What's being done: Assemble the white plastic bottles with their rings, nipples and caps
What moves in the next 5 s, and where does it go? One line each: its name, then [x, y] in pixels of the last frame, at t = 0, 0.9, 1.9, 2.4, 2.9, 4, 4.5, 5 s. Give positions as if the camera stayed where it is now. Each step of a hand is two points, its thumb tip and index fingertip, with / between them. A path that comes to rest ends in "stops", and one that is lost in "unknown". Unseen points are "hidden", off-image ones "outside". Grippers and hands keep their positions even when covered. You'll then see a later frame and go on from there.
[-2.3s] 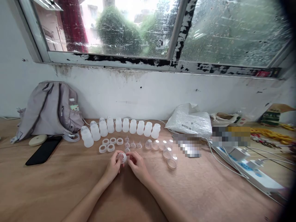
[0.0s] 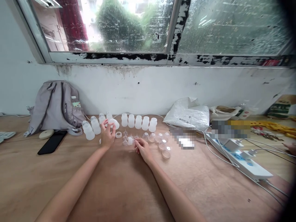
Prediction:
white plastic bottle: [114, 124] [121, 147] [121, 149] [121, 148] [123, 158] [121, 158] [120, 155] [122, 152]
clear silicone nipple: [126, 141] [131, 137] [133, 146] [133, 147] [133, 143] [130, 141] [129, 138] [132, 140]
left hand: [115, 127]/[115, 124] [118, 151]/[119, 142] [119, 151]/[122, 145] [120, 151]/[122, 145] [126, 151]/[129, 154] [125, 156]/[128, 154] [123, 152]/[126, 152] [126, 156]/[127, 148]
right hand: [136, 141]/[134, 141] [138, 141]/[137, 141] [134, 142]/[137, 150] [133, 142]/[136, 149] [133, 144]/[128, 141] [132, 144]/[128, 144] [145, 139]/[146, 131] unknown

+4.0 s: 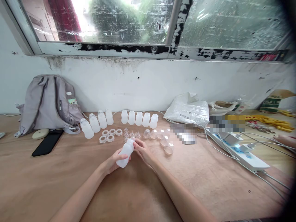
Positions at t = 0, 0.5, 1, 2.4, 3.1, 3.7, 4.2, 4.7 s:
white plastic bottle: [124, 157] [123, 155] [126, 151] [129, 158] [128, 149] [126, 147] [126, 146] [123, 139]
white screw ring: [130, 144] [129, 142] [131, 142] [136, 151] [134, 141] [126, 141] [126, 139] [121, 127]
clear silicone nipple: [132, 139] [131, 136] [135, 137] [140, 148] [136, 137] hidden hidden hidden
clear plastic cap: [147, 134] [147, 134] hidden [140, 148] [135, 138] [126, 138] [126, 135] [121, 123]
left hand: [128, 155]/[131, 152] [125, 150]/[129, 150] [130, 155]/[130, 146] [129, 157]/[131, 152] [130, 153]/[127, 143] [129, 152]/[127, 143] [120, 144]/[125, 138] [124, 127]/[124, 121]
right hand: [135, 142]/[130, 142] [147, 135]/[148, 128] unknown

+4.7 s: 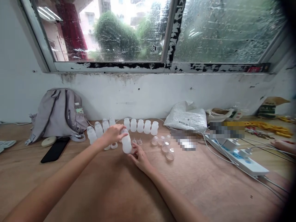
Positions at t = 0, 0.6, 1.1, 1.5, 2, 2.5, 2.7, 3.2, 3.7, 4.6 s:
white plastic bottle: [127, 145] [120, 126] stops
white screw ring: [125, 134] [122, 127] [120, 124] [119, 121] stops
clear plastic cap: [124, 130] [122, 124] [120, 121] [119, 118] stops
white screw ring: [114, 146] [114, 146] [114, 146] [114, 146] [115, 145] [126, 155] [126, 157] [126, 157] [127, 155] [131, 157]
clear silicone nipple: [129, 146] [129, 146] [129, 146] [129, 146] [127, 153] [128, 154] [128, 156] [127, 156] [128, 154] [131, 155]
left hand: [127, 133]/[127, 128] [123, 118]/[121, 115] [122, 117]/[120, 113] [118, 143]/[116, 138] [116, 148]/[116, 147] [127, 159]/[127, 151] [128, 161]/[129, 153] [127, 158]/[129, 151] [124, 152]/[125, 153] [131, 158]/[132, 154]
right hand: [131, 155]/[132, 144] [135, 152]/[136, 143] [136, 154]/[134, 145] [132, 155]/[129, 151] [130, 158]/[125, 153] [136, 155]/[130, 154] [136, 155]/[131, 154] [134, 156]/[129, 155] [133, 158]/[128, 151] [133, 157]/[133, 154]

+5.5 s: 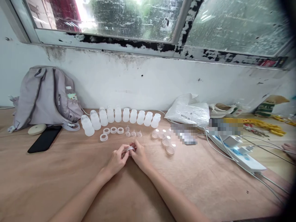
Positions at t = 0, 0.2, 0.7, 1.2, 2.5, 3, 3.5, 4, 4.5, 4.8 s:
white plastic bottle: [126, 115] [126, 115] [126, 115] [125, 116] [128, 145] [127, 148] [130, 149] stops
white screw ring: [130, 149] [129, 150] [119, 143] [120, 144] [118, 142] [118, 142] [119, 144] [120, 143] stops
clear silicone nipple: [130, 148] [129, 148] [123, 143] [120, 143] [117, 141] [113, 141] [114, 142] [115, 140] stops
left hand: [129, 153]/[131, 149] [128, 150]/[129, 148] [120, 141]/[121, 139] [119, 141]/[120, 144] [117, 141]/[117, 136] [115, 139]/[117, 139] [119, 141]/[118, 141] [116, 141]/[118, 136] [115, 140]/[114, 136] [117, 141]/[117, 135]
right hand: [132, 150]/[130, 147] [130, 150]/[128, 147] [132, 143]/[127, 143] [127, 118]/[125, 113] [125, 151]/[129, 140] [126, 152]/[128, 144] [129, 152]/[129, 144] [129, 154]/[130, 145] [128, 154]/[129, 145] [130, 150]/[132, 145]

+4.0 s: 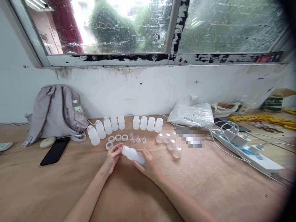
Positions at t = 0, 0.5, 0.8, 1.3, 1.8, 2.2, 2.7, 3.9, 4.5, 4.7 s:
white plastic bottle: [136, 157] [136, 157] [137, 156] [132, 163] [131, 164] [132, 157] [123, 158] [132, 164] [137, 173] [137, 172]
white screw ring: [125, 150] [125, 151] [127, 151] [123, 159] [121, 159] [126, 146] [122, 144] [138, 150] [143, 159] [143, 159]
clear silicone nipple: [121, 148] [120, 148] [122, 148] [115, 154] [115, 153] [124, 141] [121, 137] hidden [145, 153] [145, 153]
clear plastic cap: [176, 154] [176, 154] [176, 154] [176, 154] [176, 154] [176, 154] [176, 154] [140, 146] [145, 153] [145, 152]
left hand: [121, 149]/[123, 143] [120, 148]/[119, 144] [123, 149]/[122, 143] [124, 151]/[124, 152] [125, 152]/[126, 154] [130, 151]/[132, 148] [123, 149]/[127, 147] [138, 162]/[135, 154] [143, 168]/[141, 162] [142, 166]/[142, 163]
right hand: [135, 161]/[135, 152] [134, 161]/[134, 152] [135, 157]/[137, 152] [128, 161]/[130, 159] [128, 166]/[131, 162] [134, 156]/[133, 152] [142, 156]/[139, 155] [141, 142]/[141, 144] [144, 148]/[144, 153] [144, 148]/[144, 152]

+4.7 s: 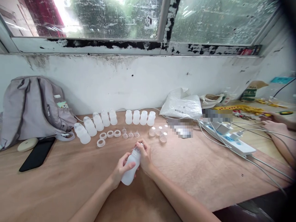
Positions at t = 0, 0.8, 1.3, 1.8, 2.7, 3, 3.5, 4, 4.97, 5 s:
white plastic bottle: [130, 170] [129, 168] [122, 159] [120, 161] [118, 156] [117, 153] [120, 150] [123, 126] [121, 119] [121, 119]
white screw ring: [136, 154] [132, 154] [134, 155] [133, 159] [130, 151] [128, 149] [131, 145] [129, 119] [120, 113] [120, 114]
clear silicone nipple: [138, 149] [139, 152] [139, 154] [138, 159] [135, 149] hidden hidden hidden hidden hidden
clear plastic cap: [138, 148] [133, 148] [139, 154] [138, 159] [135, 149] [133, 147] [135, 144] [133, 116] [120, 110] [120, 110]
left hand: [136, 162]/[136, 158] [135, 159]/[134, 151] [121, 157]/[122, 153] [119, 156]/[121, 155] [115, 152]/[117, 151] [114, 149]/[114, 145] [118, 150]/[115, 145] [122, 154]/[120, 146] [121, 158]/[123, 152] [121, 158]/[123, 152]
right hand: [137, 143]/[138, 147] [133, 142]/[130, 146] [141, 138]/[137, 148] [134, 144]/[132, 153] [135, 142]/[131, 146] [134, 143]/[133, 142] [138, 141]/[136, 139] [131, 118]/[131, 112] [120, 112]/[119, 107] [121, 112]/[120, 107]

